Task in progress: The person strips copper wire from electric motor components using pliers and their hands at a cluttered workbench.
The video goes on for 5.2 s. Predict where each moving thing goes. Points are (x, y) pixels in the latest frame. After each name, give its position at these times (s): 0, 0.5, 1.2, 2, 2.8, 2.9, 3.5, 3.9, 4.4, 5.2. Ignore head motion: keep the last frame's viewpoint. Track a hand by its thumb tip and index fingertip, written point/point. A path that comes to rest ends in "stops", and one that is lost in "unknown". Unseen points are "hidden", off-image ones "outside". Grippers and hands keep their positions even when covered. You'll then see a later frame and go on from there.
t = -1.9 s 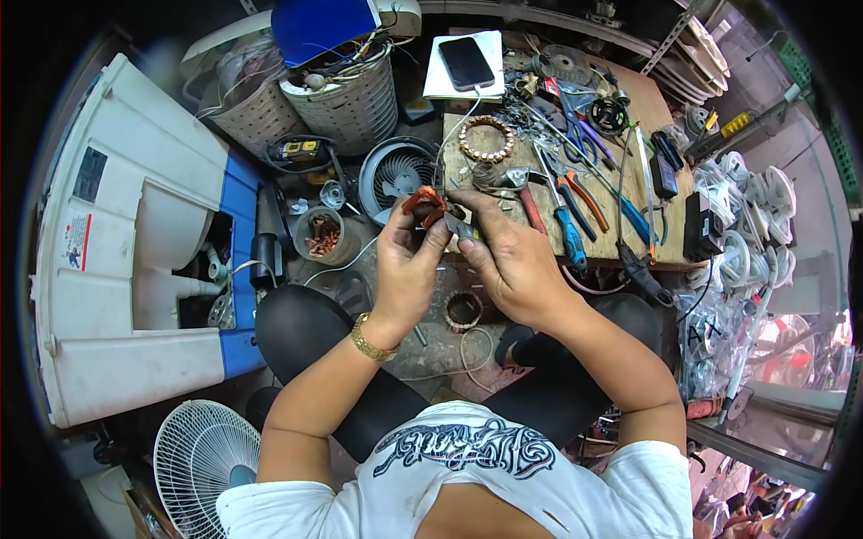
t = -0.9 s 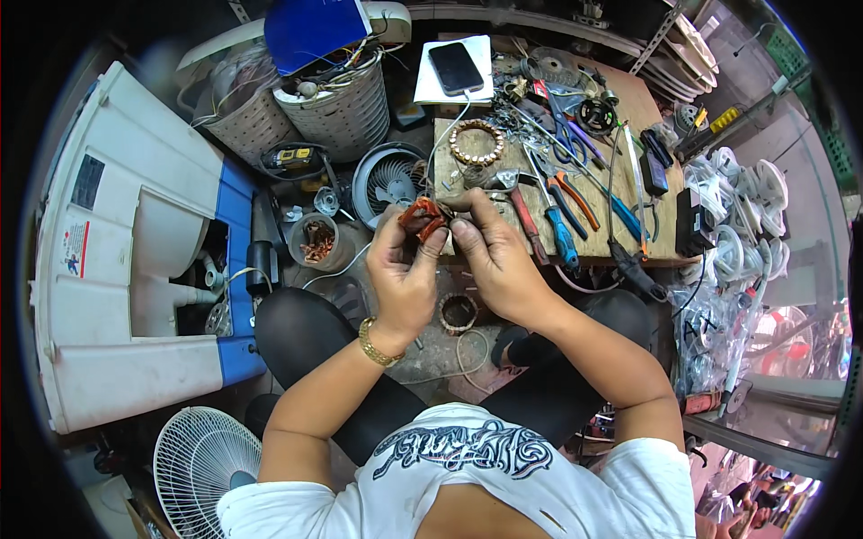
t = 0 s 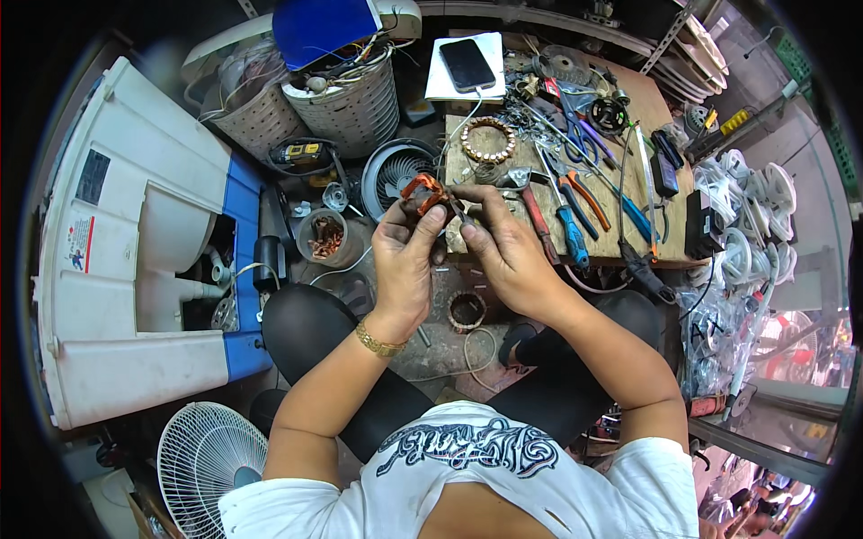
reddish copper wire bundle: (425, 194) (429, 199) (436, 196) (422, 191) (436, 201) (440, 205) (454, 238) (464, 239) (441, 225) (421, 223)
yellow and black utility knife: (462, 216) (467, 216) (498, 264) (457, 219) (501, 263) (514, 255) (531, 259) (536, 268) (530, 219) (479, 244)
left hand: (438, 210)/(436, 199) (445, 219)/(439, 198) (445, 211)/(441, 199) (428, 204)/(433, 196) (454, 218)/(446, 200) (444, 215)/(438, 195) (471, 246)/(473, 220) (471, 242)/(468, 226) (450, 226)/(447, 222) (407, 204)/(431, 207)
right hand: (464, 228)/(461, 192) (464, 225)/(467, 202) (482, 206)/(462, 213) (458, 230)/(455, 203) (479, 216)/(464, 218) (500, 203)/(483, 203) (514, 214)/(496, 211) (521, 220)/(498, 218) (502, 252)/(510, 219) (463, 264)/(471, 235)

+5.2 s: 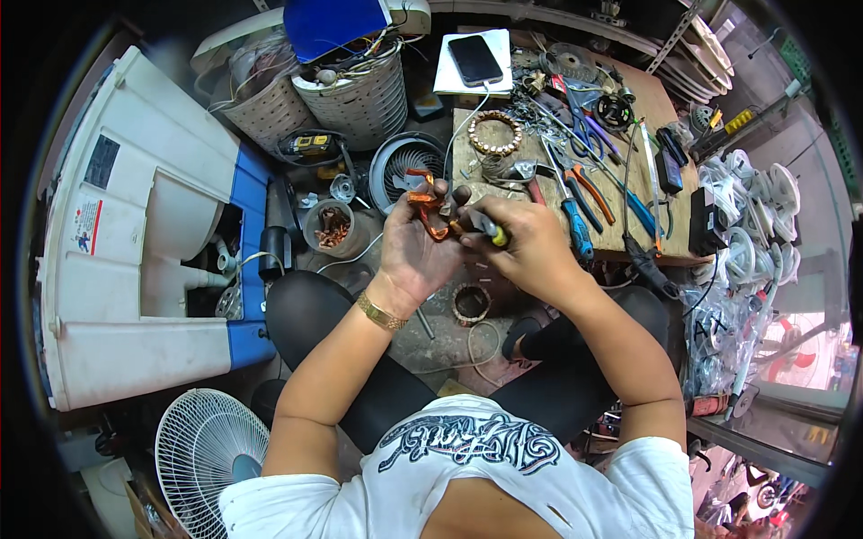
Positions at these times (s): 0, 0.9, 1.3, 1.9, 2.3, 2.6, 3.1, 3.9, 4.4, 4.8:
reddish copper wire bundle: (429, 206) (415, 223) (314, 220) hidden hidden hidden hidden hidden hidden hidden
yellow and black utility knife: (485, 228) (533, 199) (596, 178) (618, 182) (611, 168) (606, 194) (528, 209) (472, 234) (467, 243) (457, 236)
golden copper winding ring: (495, 132) (495, 132) (495, 132) (503, 132) (492, 116) (535, 114) (416, 213) (425, 198) (434, 199) (419, 192)
left hand: (415, 188)/(439, 191) (411, 189)/(427, 199) (313, 200)/(315, 207) (510, 148)/(502, 138) (520, 112)/(510, 114) (489, 95)/(502, 97) (431, 218)/(430, 195) (423, 213)/(428, 190) (434, 218)/(440, 192) (438, 218)/(430, 188)
right hand: (470, 247)/(478, 219) (508, 208)/(519, 206) (570, 182)/(580, 183) (647, 140)/(621, 117) (640, 148)/(629, 136) (613, 163)/(594, 155) (511, 224)/(519, 199) (471, 245)/(468, 203) (471, 259)/(467, 212) (460, 251)/(458, 216)

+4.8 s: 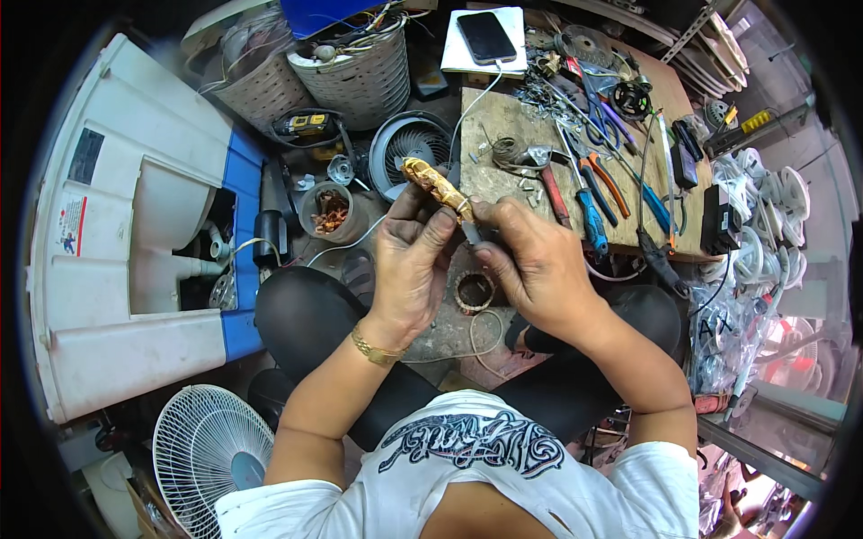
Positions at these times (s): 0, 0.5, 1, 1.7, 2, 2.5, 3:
yellow and black utility knife: (473, 234) (493, 228) (501, 236) (496, 214) (527, 255) (503, 235) (505, 216)
golden copper winding ring: (440, 193) (475, 214) (497, 201) (479, 196) (492, 205) (512, 192) (489, 187)
left hand: (451, 214)/(441, 177) (447, 211)/(449, 172) (461, 218)/(463, 173) (473, 211)/(466, 171) (477, 217)/(470, 171) (483, 233)/(476, 181) (495, 228)/(475, 176)
right hand: (476, 252)/(475, 212) (493, 232)/(483, 204) (497, 254)/(494, 194) (501, 222)/(492, 198) (517, 207)/(486, 212) (501, 247)/(500, 200) (504, 215)/(495, 201)

